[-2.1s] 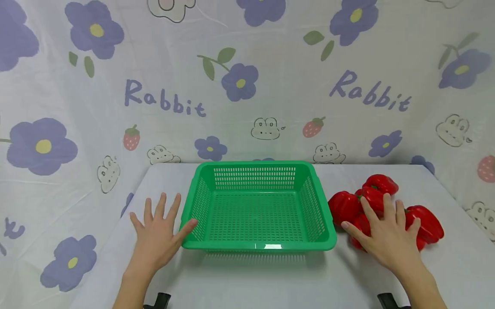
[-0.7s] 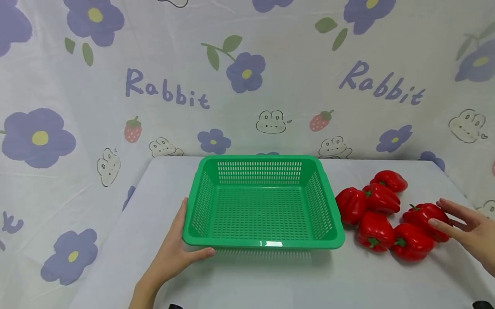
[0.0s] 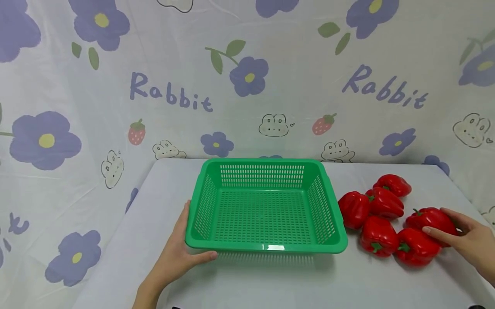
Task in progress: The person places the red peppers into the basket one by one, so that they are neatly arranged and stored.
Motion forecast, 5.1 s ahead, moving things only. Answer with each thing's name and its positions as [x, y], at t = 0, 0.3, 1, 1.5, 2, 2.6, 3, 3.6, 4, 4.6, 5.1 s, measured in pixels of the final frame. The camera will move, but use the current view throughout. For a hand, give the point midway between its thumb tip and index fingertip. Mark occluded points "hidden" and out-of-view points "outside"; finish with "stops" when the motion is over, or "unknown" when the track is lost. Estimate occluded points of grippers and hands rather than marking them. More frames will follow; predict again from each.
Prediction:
red bell pepper: [431, 225] [431, 225] [441, 218] [405, 207] [347, 204] [285, 210] [260, 203] [233, 187] [228, 177] [229, 182] [224, 188]
right hand: [424, 211] [425, 210] [433, 201] [401, 192] [351, 191] [295, 194] [271, 192] [245, 177] [239, 169] [238, 174] [234, 181]

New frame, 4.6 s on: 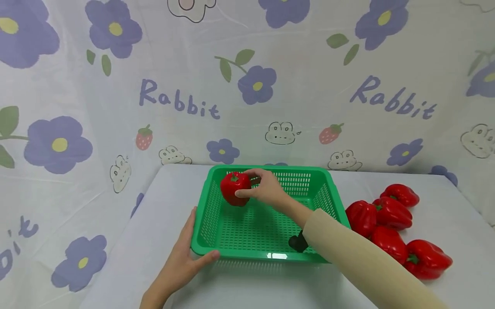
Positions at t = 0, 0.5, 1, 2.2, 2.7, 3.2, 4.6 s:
right hand: [245, 181] [240, 187] [242, 187] [240, 184] [246, 173] [267, 160] [421, 215]

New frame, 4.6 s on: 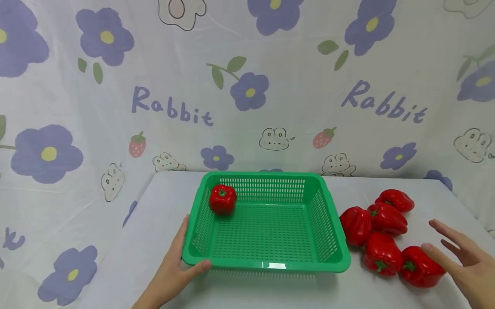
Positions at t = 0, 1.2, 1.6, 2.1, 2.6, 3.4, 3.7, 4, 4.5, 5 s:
red bell pepper: [422, 266] [422, 266] [422, 266] [422, 266] [424, 266] [426, 257] [427, 254] [426, 251] [425, 249] [424, 241]
right hand: [416, 220] [409, 232] [407, 236] [404, 240] [407, 245] [416, 235] [418, 232] [418, 229] [416, 227] [413, 223]

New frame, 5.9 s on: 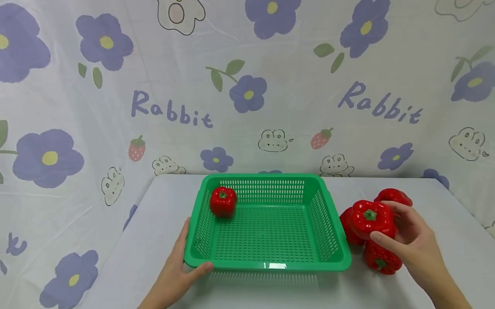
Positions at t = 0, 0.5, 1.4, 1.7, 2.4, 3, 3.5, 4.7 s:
red bell pepper: [372, 221] [327, 211] [269, 197] [254, 190] [251, 200] [249, 203] stops
right hand: [369, 209] [330, 199] [273, 186] [261, 181] [256, 189] [253, 192] [253, 194] [258, 190]

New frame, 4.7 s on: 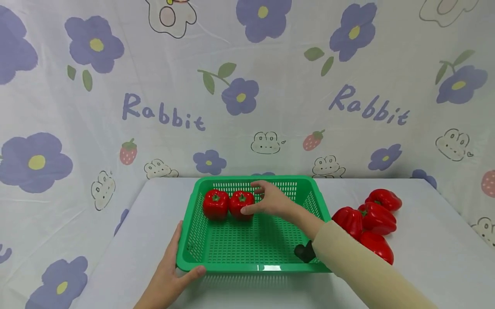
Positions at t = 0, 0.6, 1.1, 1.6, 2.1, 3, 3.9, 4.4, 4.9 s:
right hand: [251, 192] [294, 175] [353, 196] [378, 224] [373, 231] [366, 236] [368, 237] [371, 234] [372, 231]

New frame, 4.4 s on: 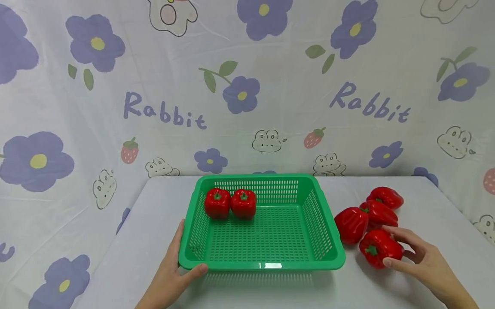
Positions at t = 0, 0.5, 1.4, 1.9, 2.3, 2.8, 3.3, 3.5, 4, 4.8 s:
red bell pepper: [381, 248] [381, 245] [376, 241] [370, 227] [341, 209] [297, 198] [281, 204] [275, 205] stops
right hand: [373, 232] [374, 229] [370, 225] [366, 217] [339, 203] [300, 191] [286, 195] [281, 194] [276, 197] [277, 193]

